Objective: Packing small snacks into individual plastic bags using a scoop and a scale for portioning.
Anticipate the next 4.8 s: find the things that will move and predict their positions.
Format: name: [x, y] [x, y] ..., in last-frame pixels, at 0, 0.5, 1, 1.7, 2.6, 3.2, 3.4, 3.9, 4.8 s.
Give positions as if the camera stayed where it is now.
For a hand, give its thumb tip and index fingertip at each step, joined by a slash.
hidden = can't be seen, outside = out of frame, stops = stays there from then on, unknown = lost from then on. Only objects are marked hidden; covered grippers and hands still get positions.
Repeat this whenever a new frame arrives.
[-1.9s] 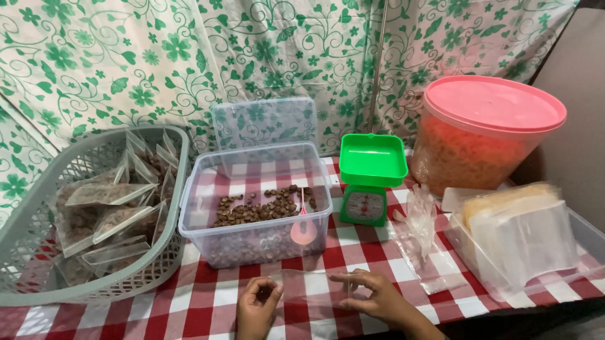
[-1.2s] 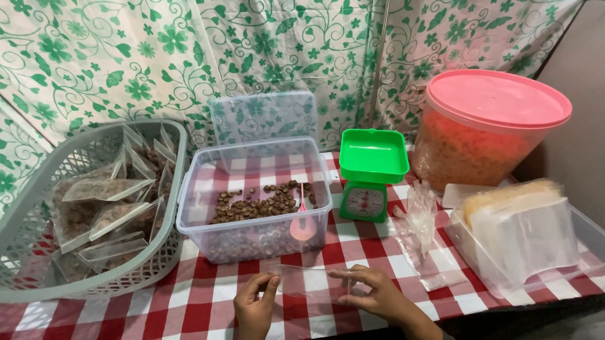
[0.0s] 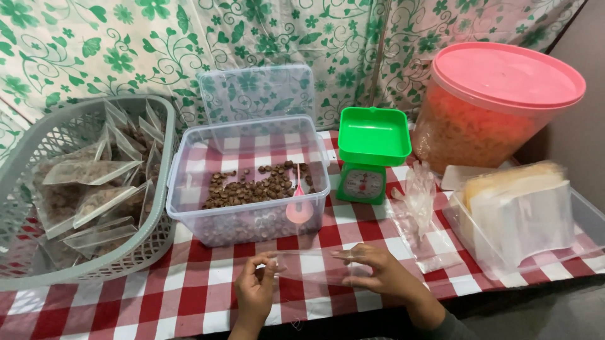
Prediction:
small clear plastic bag: [310, 266] [309, 265] [309, 267] [307, 268] [302, 266] [299, 268] [296, 270] [305, 270] [305, 270]
left hand: [271, 263]/[273, 265] [269, 265]/[270, 269] [269, 266]/[269, 269] [270, 266]/[271, 271] [264, 267]/[265, 271] [261, 268]/[261, 273] [258, 270]/[259, 274] [266, 268]/[268, 273] [267, 267]/[267, 272]
right hand: [343, 285]/[334, 254] [342, 283]/[334, 255] [342, 284]/[333, 255] [341, 285]/[332, 257] [334, 284]/[324, 258] [332, 284]/[320, 257] [329, 285]/[316, 260] [338, 286]/[326, 262] [338, 286]/[327, 262]

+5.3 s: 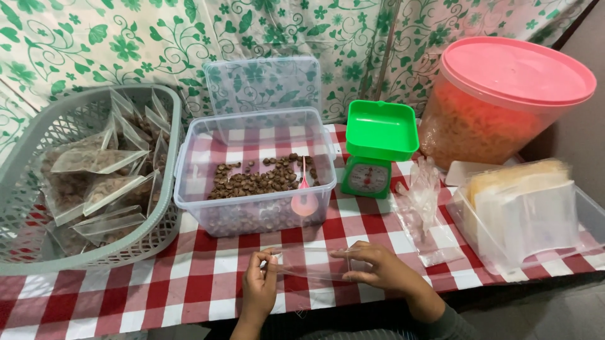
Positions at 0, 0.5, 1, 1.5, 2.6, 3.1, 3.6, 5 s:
small clear plastic bag: [310, 263] [308, 264] [309, 265] [312, 264] [313, 259] [313, 256] [253, 251] [271, 250]
pink plastic scoop: [304, 197] [304, 197] [304, 197] [304, 197] [304, 197] [304, 197] [304, 197] [288, 197]
left hand: [274, 259]/[273, 265] [271, 261]/[271, 267] [271, 259]/[271, 266] [273, 260]/[273, 267] [270, 258]/[270, 260] [333, 290]/[296, 248] [277, 281]/[245, 226] [281, 268]/[260, 234]
right hand: [344, 278]/[333, 254] [342, 281]/[330, 256] [343, 282]/[332, 256] [344, 283]/[332, 258] [344, 278]/[333, 251] [335, 270]/[323, 241] [335, 171]/[331, 159] [291, 182]/[295, 182]

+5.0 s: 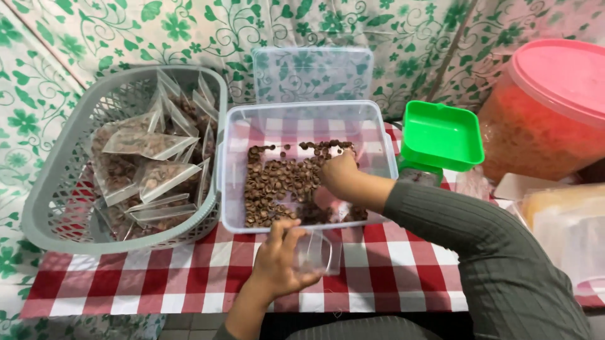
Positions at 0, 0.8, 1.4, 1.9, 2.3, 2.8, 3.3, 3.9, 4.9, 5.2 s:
small clear plastic bag: [316, 252] [317, 290] [321, 288] [320, 279] [318, 276] [319, 259] [308, 237] [258, 218] [317, 150] [319, 143]
pink plastic scoop: [325, 195] [270, 208] [380, 165] [349, 180] [323, 192] [289, 207] [294, 183] [314, 160] [357, 125] [343, 109]
clear plastic tub of brown snacks: [304, 166] [309, 184] [311, 183] [305, 177] [305, 177] [304, 176] [306, 175] [312, 177] stops
left hand: [326, 272]/[306, 234] [324, 308]/[310, 267] [330, 311]/[314, 265] [328, 301]/[315, 257] [325, 298]/[312, 253] [332, 282]/[309, 234] [325, 257]/[303, 213] [297, 270]/[252, 164] [335, 167]/[316, 132] [337, 159]/[310, 127]
right hand: [331, 180]/[334, 180] [294, 208]/[270, 198] [366, 194]/[363, 187] [327, 213]/[298, 203] [292, 223]/[294, 219] [302, 202]/[301, 209] [314, 177]/[311, 182] [334, 157]/[336, 164] [378, 119]/[386, 121] [352, 93]/[356, 90]

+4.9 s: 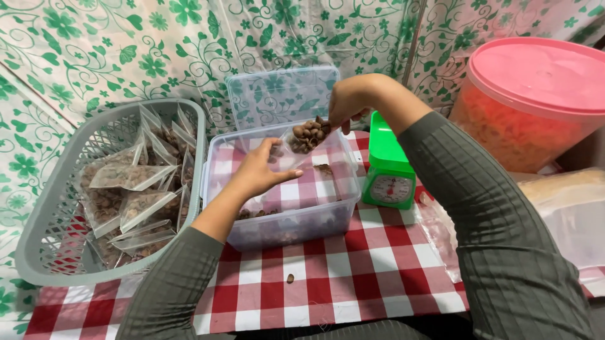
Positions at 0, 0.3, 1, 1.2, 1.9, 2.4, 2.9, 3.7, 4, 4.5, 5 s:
small clear plastic bag: [282, 161] [282, 154] [275, 172] [277, 172] [268, 172] [253, 168] [232, 169] [219, 168] [220, 184] [268, 245] [272, 247]
pink plastic scoop: [314, 134] [302, 121] [329, 74] [333, 73] [306, 132] [297, 193] [286, 200] [288, 202] [289, 202] [292, 202] [294, 205]
left hand: [298, 175]/[280, 144] [299, 168]/[274, 140] [299, 168]/[273, 139] [301, 168]/[274, 135] [283, 167]/[253, 135] [268, 167]/[231, 135] [250, 157]/[205, 125] [207, 146]/[186, 131] [208, 173]/[188, 136] [288, 262]/[264, 211] [292, 260]/[265, 223]
right hand: [334, 127]/[343, 127] [309, 104]/[314, 101] [302, 105]/[293, 107] [305, 102]/[295, 108] [325, 124]/[325, 133] [315, 182]/[314, 186] [305, 194]/[298, 188] [307, 196]/[300, 191] [307, 197]/[300, 192] [312, 194]/[301, 190] [325, 193]/[304, 193]

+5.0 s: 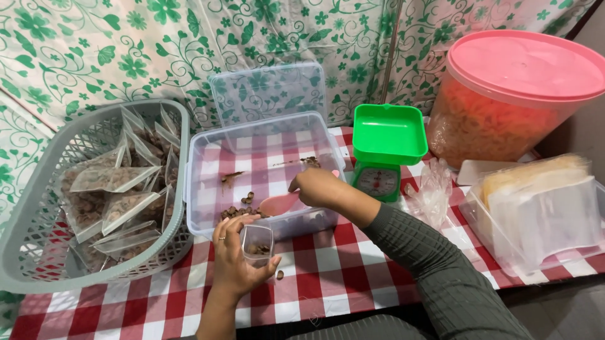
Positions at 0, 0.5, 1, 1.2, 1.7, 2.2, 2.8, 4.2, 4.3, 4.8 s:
small clear plastic bag: [258, 245] [267, 270] [272, 288] [272, 289] [270, 291] [266, 292] [268, 296] [258, 270] [257, 262] [256, 238]
pink plastic scoop: [282, 203] [285, 218] [287, 226] [289, 223] [254, 178] [268, 216] [325, 175] [234, 218] [239, 213] [265, 177]
clear plastic tub of brown snacks: [267, 178] [261, 184] [261, 193] [262, 194] [264, 194] [264, 195] [263, 196] [263, 184] stops
left hand: [279, 257]/[250, 221] [289, 282]/[258, 247] [295, 302]/[262, 266] [294, 302]/[261, 266] [290, 302]/[259, 268] [289, 304]/[255, 268] [291, 309]/[259, 271] [280, 287]/[250, 247] [280, 280]/[248, 238] [275, 253]/[245, 214]
right hand: [311, 189]/[291, 191] [314, 210]/[294, 209] [320, 222]/[296, 218] [324, 218]/[297, 217] [275, 183]/[276, 189] [276, 210]/[262, 212] [309, 205]/[307, 195] [253, 215]/[251, 218] [259, 210]/[257, 213] [286, 172]/[286, 176]

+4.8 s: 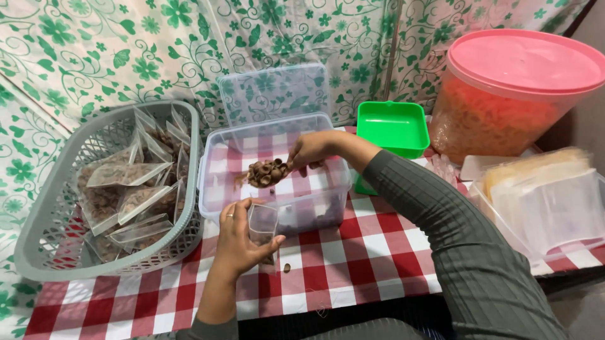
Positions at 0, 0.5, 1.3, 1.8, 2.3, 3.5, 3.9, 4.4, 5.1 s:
small clear plastic bag: [264, 229] [210, 178] [252, 166] [256, 160] [257, 155] [257, 209] [346, 241] [343, 248] [430, 137]
pink plastic scoop: [272, 172] [297, 144] [294, 113] [276, 105] [299, 39] hidden [307, 204] stops
left hand: [282, 243]/[253, 207] [227, 182]/[185, 131] [281, 158]/[261, 126] [280, 157]/[258, 125] [279, 152]/[259, 131] [290, 245]/[254, 170] [377, 267]/[339, 220] [358, 275]/[312, 225] [268, 266]/[274, 265]
right hand: [292, 168]/[292, 171] [319, 138]/[316, 144] [313, 97]/[314, 105] [282, 78]/[289, 78] [279, 95]/[269, 88] [309, 176]/[299, 154] [346, 255]/[350, 244] [353, 247]/[363, 247] [469, 121]/[478, 111]

